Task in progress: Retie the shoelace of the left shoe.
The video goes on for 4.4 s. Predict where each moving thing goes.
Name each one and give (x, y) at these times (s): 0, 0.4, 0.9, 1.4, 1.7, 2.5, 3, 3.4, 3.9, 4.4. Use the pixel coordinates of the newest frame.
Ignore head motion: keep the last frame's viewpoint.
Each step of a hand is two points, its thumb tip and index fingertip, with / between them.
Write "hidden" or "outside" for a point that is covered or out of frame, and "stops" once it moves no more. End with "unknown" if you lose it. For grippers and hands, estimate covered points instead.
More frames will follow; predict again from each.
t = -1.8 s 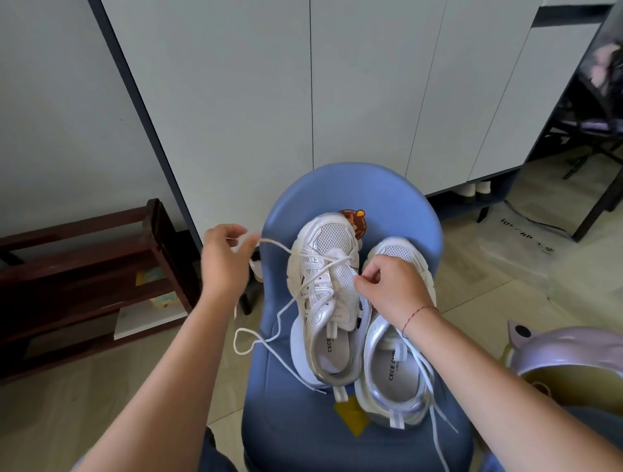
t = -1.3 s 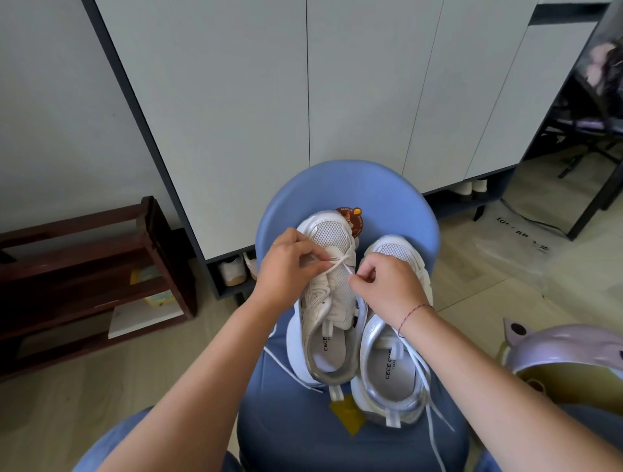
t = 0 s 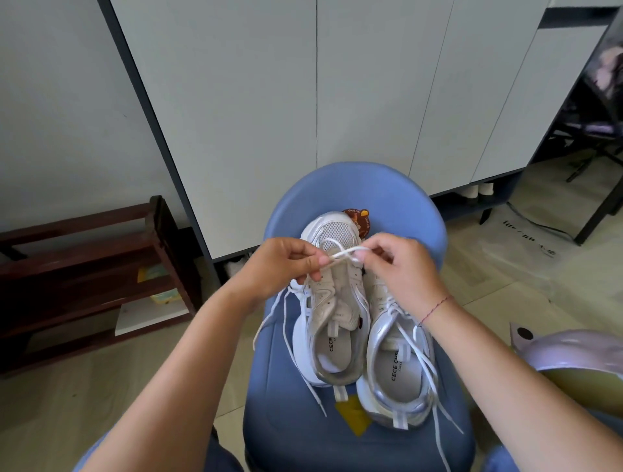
white shoelace: (338, 256) (344, 254) (343, 254) (333, 264) (332, 266) (348, 282) (366, 301) (366, 302) (358, 306) (377, 263)
left hand: (330, 259)/(329, 264) (283, 268)/(284, 270) (324, 265)/(324, 269) (332, 272)/(329, 270) (332, 262)/(320, 260) (305, 244)/(303, 247) (342, 267)/(337, 264) (358, 292)/(318, 260) (325, 277)/(315, 252) (305, 270)/(318, 257)
right hand: (355, 251)/(353, 256) (449, 229)/(444, 228) (369, 240)/(366, 263) (342, 261)/(329, 242) (335, 266)/(332, 266) (352, 309)/(370, 330) (338, 278)/(334, 266) (350, 261)/(349, 261) (336, 264)/(330, 262) (327, 263)/(327, 266)

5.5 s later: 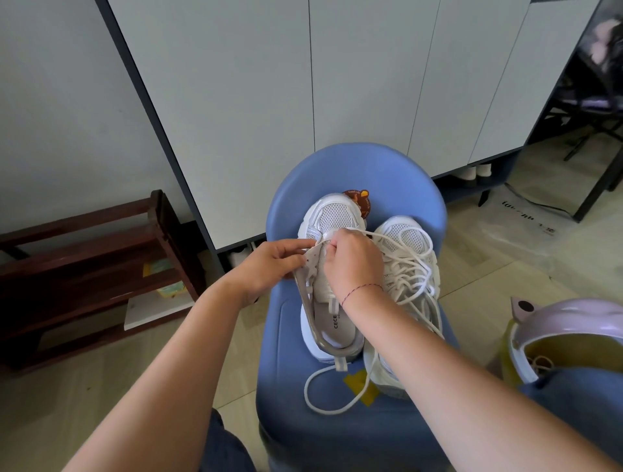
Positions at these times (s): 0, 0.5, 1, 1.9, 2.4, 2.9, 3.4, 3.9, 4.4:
left hand: (303, 258)/(316, 242) (308, 261)/(320, 241) (306, 262)/(323, 242) (309, 258)/(321, 241) (327, 254)/(323, 242) (323, 248)/(323, 252) (318, 240)/(321, 239) (318, 243)/(320, 240) (317, 246)/(322, 240)

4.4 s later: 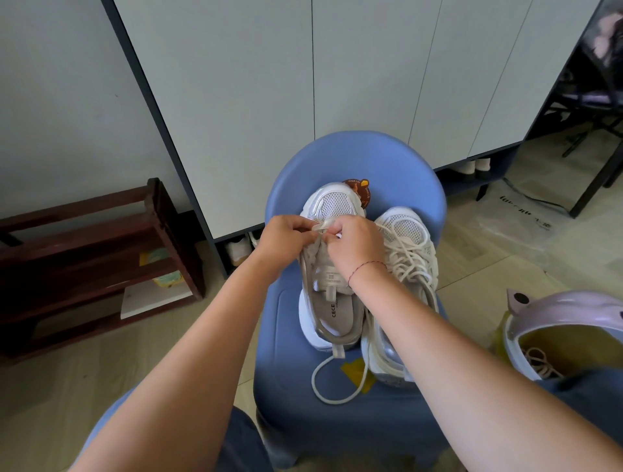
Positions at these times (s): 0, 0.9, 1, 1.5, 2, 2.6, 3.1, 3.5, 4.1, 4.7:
white shoelace: (389, 237) (354, 273) (355, 273) (358, 276) (355, 277) (387, 236) (385, 234) (384, 231) (382, 228) (346, 268)
left hand: (316, 234)/(321, 229) (332, 231)/(314, 227) (316, 222)/(307, 221) (327, 227)/(324, 224) (317, 237)/(324, 227) (313, 231)/(317, 230) (313, 232)/(319, 228) (319, 231)/(322, 229) (321, 236)/(320, 229) (328, 239)/(321, 230)

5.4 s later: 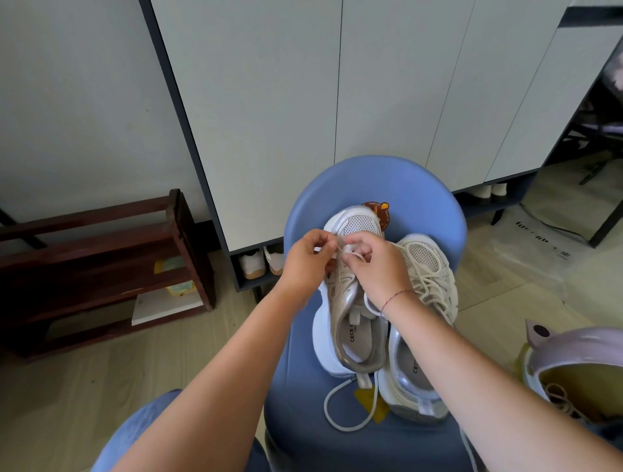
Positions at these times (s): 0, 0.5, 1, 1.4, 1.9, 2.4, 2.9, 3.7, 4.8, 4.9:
white shoelace: (362, 294) (361, 290) (362, 293) (363, 289) (333, 246) (340, 250) (352, 256) (353, 255) (344, 252) (344, 251)
left hand: (330, 241)/(337, 245) (339, 253)/(333, 243) (321, 246)/(325, 247) (334, 248)/(335, 245) (287, 219)/(297, 224) (336, 248)/(330, 240) (333, 255)/(332, 252) (211, 227)/(213, 224) (251, 225)/(254, 222) (263, 231)/(259, 229)
right hand: (343, 252)/(339, 241) (335, 247)/(335, 247) (341, 248)/(340, 247) (338, 250)/(339, 250) (336, 259)/(336, 245) (342, 262)/(342, 246) (349, 285)/(374, 260) (372, 281)/(395, 273) (367, 287)/(383, 280) (364, 287)/(381, 280)

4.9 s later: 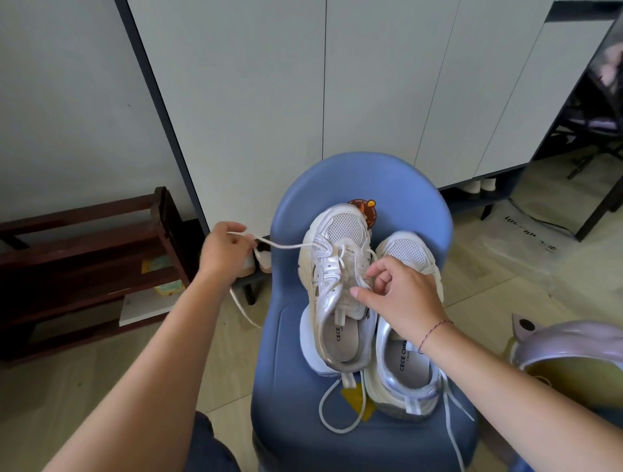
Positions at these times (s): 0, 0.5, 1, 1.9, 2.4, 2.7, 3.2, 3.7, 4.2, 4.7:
white shoelace: (331, 250) (331, 253) (327, 251) (349, 260) (363, 304) (360, 332) (361, 308) (359, 286) (358, 265) (355, 262)
left hand: (248, 231)/(244, 228) (320, 253)/(313, 258) (247, 235)/(245, 244) (301, 289)/(311, 300) (332, 352)/(351, 364) (342, 387)/(372, 405) (337, 393)/(340, 397) (332, 287)/(314, 280) (342, 259)/(324, 254) (323, 260)/(323, 270)
right hand: (349, 287)/(366, 279) (352, 279)/(367, 276) (352, 277)/(368, 274) (367, 266)/(370, 266) (374, 347)/(362, 360) (368, 435)/(353, 460) (366, 435)/(358, 424) (385, 290)/(386, 302) (358, 246)/(369, 256) (377, 241)/(381, 253)

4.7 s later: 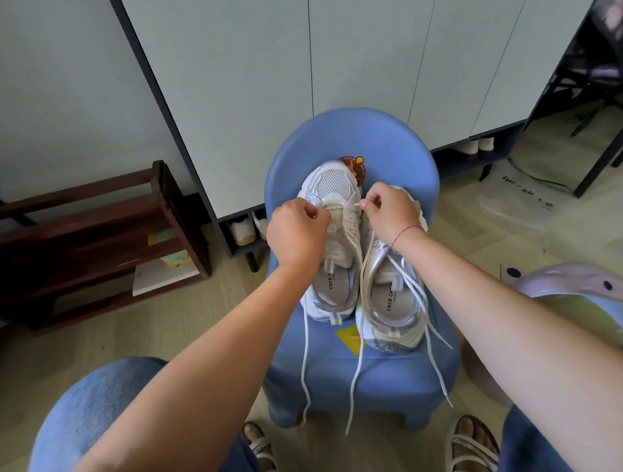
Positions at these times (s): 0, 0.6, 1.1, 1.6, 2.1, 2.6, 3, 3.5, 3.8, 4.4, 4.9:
white shoelace: (345, 214) (341, 218) (339, 232) (344, 226) (343, 219) (342, 211) (345, 208) (339, 223) (338, 221) (342, 244) (349, 231)
left hand: (314, 213)/(314, 223) (316, 207)/(302, 216) (306, 247)/(310, 248) (320, 225)/(312, 230) (333, 209)/(311, 205) (322, 208)/(312, 208) (323, 208)/(312, 207) (317, 214)/(315, 220) (315, 218)/(320, 232) (335, 227)/(354, 240) (321, 237)/(323, 234)
right hand: (365, 195)/(369, 205) (352, 209)/(351, 213) (350, 284)/(343, 301) (366, 237)/(385, 259) (351, 200)/(357, 208) (366, 197)/(370, 207) (391, 196)/(386, 208) (347, 227)/(355, 246) (352, 228)/(349, 241) (350, 254)/(353, 258) (364, 251)/(367, 258)

